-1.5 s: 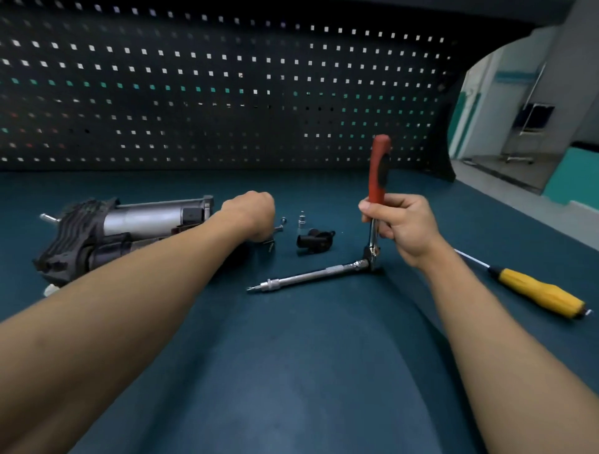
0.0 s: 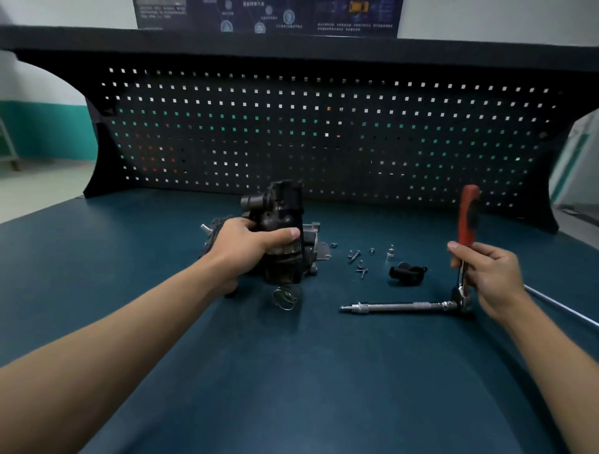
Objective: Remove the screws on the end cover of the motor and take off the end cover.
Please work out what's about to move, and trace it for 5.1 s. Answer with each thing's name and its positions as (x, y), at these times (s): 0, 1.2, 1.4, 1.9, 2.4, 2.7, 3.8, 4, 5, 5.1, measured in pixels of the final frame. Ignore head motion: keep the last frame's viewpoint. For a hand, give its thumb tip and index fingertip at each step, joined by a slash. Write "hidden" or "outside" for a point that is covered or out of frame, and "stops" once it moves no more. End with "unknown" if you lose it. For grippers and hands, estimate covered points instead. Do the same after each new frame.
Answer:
red-handled ratchet wrench with extension bar: (462, 281) (413, 289) (413, 291) (412, 295) (407, 297) (412, 299) (477, 274) (484, 281) (508, 339) (499, 335)
silver cylindrical motor with finned housing: (262, 245) (262, 245) (262, 245) (262, 245) (262, 245) (262, 245) (263, 264) (266, 277) (259, 272) (260, 273)
black plastic canister with valve head: (281, 232) (165, 238) (169, 234) stops
metal coil spring: (285, 298) (285, 298) (285, 298) (216, 283) (136, 265) (146, 281) (141, 281) stops
left hand: (303, 237)/(290, 235) (188, 245)/(169, 241) (189, 253)/(161, 246) (299, 296)/(289, 272) (163, 272)/(140, 251) (175, 286)/(135, 260) (217, 277)/(216, 245) (216, 282)/(229, 244) (342, 314)/(324, 279) (328, 308)/(320, 278)
right hand: (447, 242)/(449, 254) (404, 246)/(403, 259) (404, 247)/(402, 258) (404, 248)/(400, 260) (414, 241)/(391, 263) (390, 257)/(384, 272) (469, 211)/(481, 262) (473, 212)/(490, 263) (507, 271)/(518, 322) (497, 265)/(509, 315)

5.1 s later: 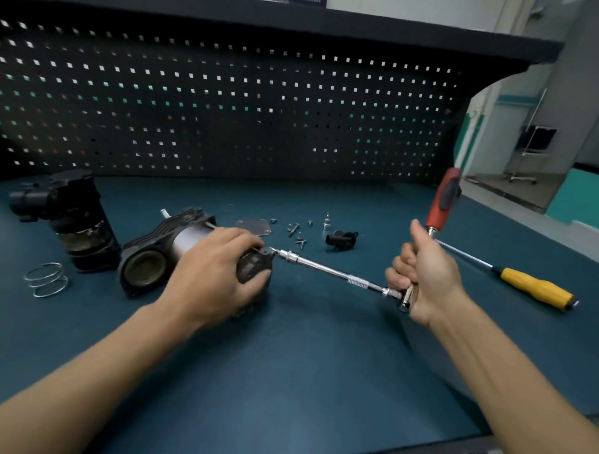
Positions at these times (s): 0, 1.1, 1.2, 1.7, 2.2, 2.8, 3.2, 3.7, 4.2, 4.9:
red-handled ratchet wrench with extension bar: (413, 279) (408, 237) (408, 238) (408, 236) (405, 235) (394, 217) (399, 213) (399, 224) (395, 223) (400, 220)
silver cylindrical motor with finned housing: (193, 251) (201, 239) (200, 240) (200, 239) (202, 238) stops
left hand: (267, 277)/(258, 250) (276, 233)/(292, 214) (276, 233)/(293, 216) (276, 230)/(292, 218) (278, 230)/(293, 217) (288, 223)/(294, 205) (285, 225)/(294, 211) (282, 223)/(293, 211) (286, 222)/(288, 200) (290, 222)/(293, 206)
right hand: (410, 220)/(419, 260) (400, 191)/(409, 220) (399, 193)/(409, 219) (400, 191)/(410, 218) (395, 194)/(404, 216) (390, 176)/(402, 201) (389, 173)/(402, 210) (380, 200)/(389, 207) (366, 218)/(383, 224) (375, 205)/(379, 233)

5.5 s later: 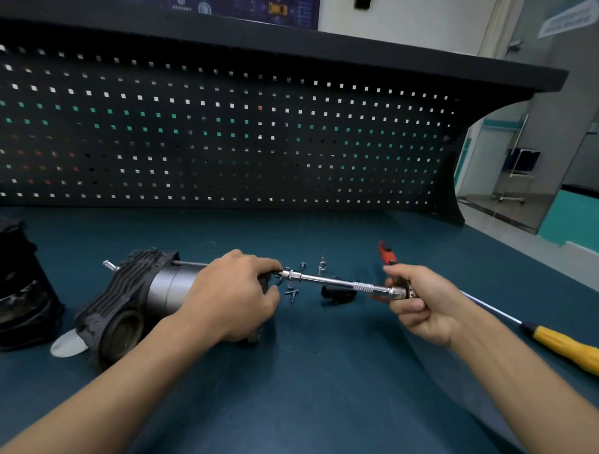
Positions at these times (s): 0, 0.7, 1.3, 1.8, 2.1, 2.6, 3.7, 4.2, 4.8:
red-handled ratchet wrench with extension bar: (402, 286) (415, 276) (402, 288) (414, 282) (418, 275) (405, 285) (407, 289) (412, 284) (412, 279)
left hand: (279, 276)/(288, 255) (273, 270)/(282, 266) (269, 269)/(280, 269) (272, 269)/(275, 261) (271, 270)/(270, 268) (272, 269)/(271, 264) (268, 269)/(254, 280) (274, 275)/(257, 277) (271, 271)/(251, 283)
right hand: (382, 267)/(394, 281) (394, 243)/(395, 287) (379, 273)/(388, 285) (391, 254)/(376, 281) (402, 236)/(376, 273) (373, 271)/(392, 283) (377, 267)/(378, 285) (368, 285)/(364, 278) (382, 254)/(375, 283)

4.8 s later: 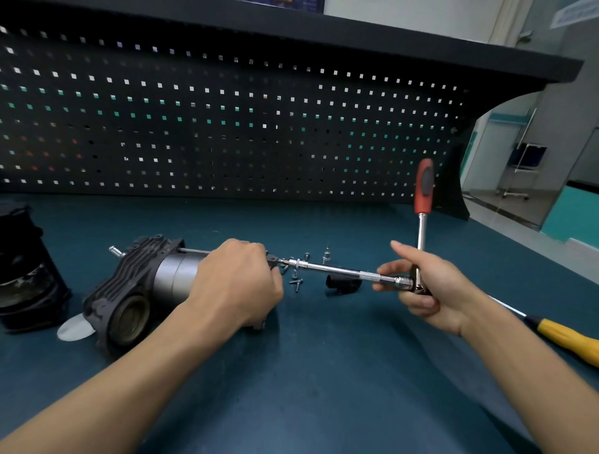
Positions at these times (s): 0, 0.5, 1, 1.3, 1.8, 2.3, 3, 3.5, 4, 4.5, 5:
red-handled ratchet wrench with extension bar: (418, 270) (417, 268) (422, 276) (419, 273) (415, 271) (423, 285) (413, 271) (426, 278) (425, 267) (419, 278) (427, 279)
right hand: (389, 244)/(381, 274) (375, 274)/(388, 275) (373, 277)/(375, 276) (391, 240)/(374, 293) (387, 253)/(389, 282) (377, 279)/(375, 266) (385, 260)/(397, 285) (378, 288)/(376, 277) (395, 237)/(380, 294) (377, 293)/(380, 294) (377, 279)/(380, 268)

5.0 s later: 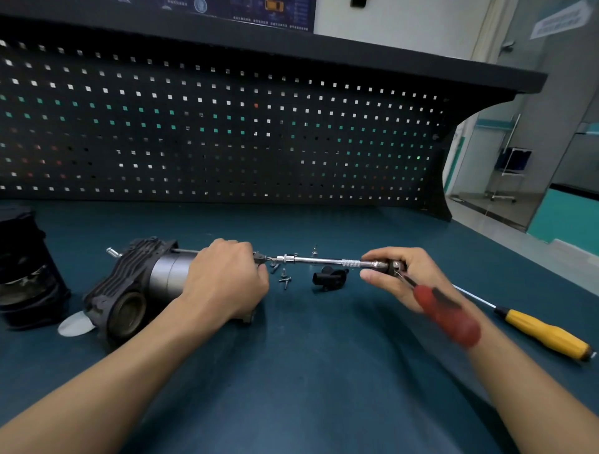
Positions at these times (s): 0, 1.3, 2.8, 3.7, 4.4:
right hand: (358, 274)/(361, 265) (366, 248)/(365, 286) (373, 247)/(365, 282) (363, 270)/(359, 258) (374, 235)/(360, 278)

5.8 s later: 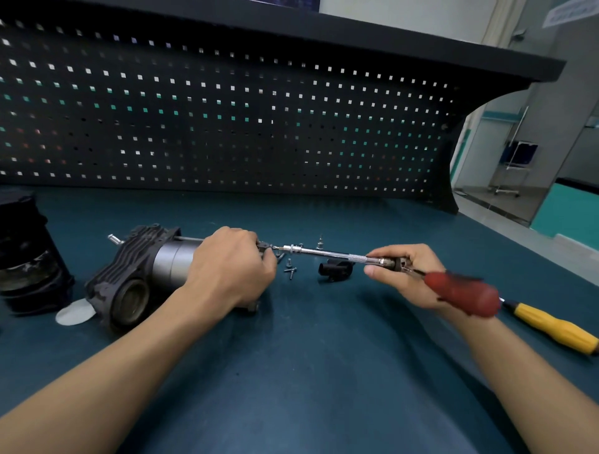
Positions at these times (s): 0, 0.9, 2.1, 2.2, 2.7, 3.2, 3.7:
right hand: (364, 271)/(364, 263) (371, 262)/(375, 269) (370, 252)/(370, 271) (366, 264)/(365, 271) (360, 269)/(363, 266) (383, 234)/(370, 280) (373, 249)/(375, 266)

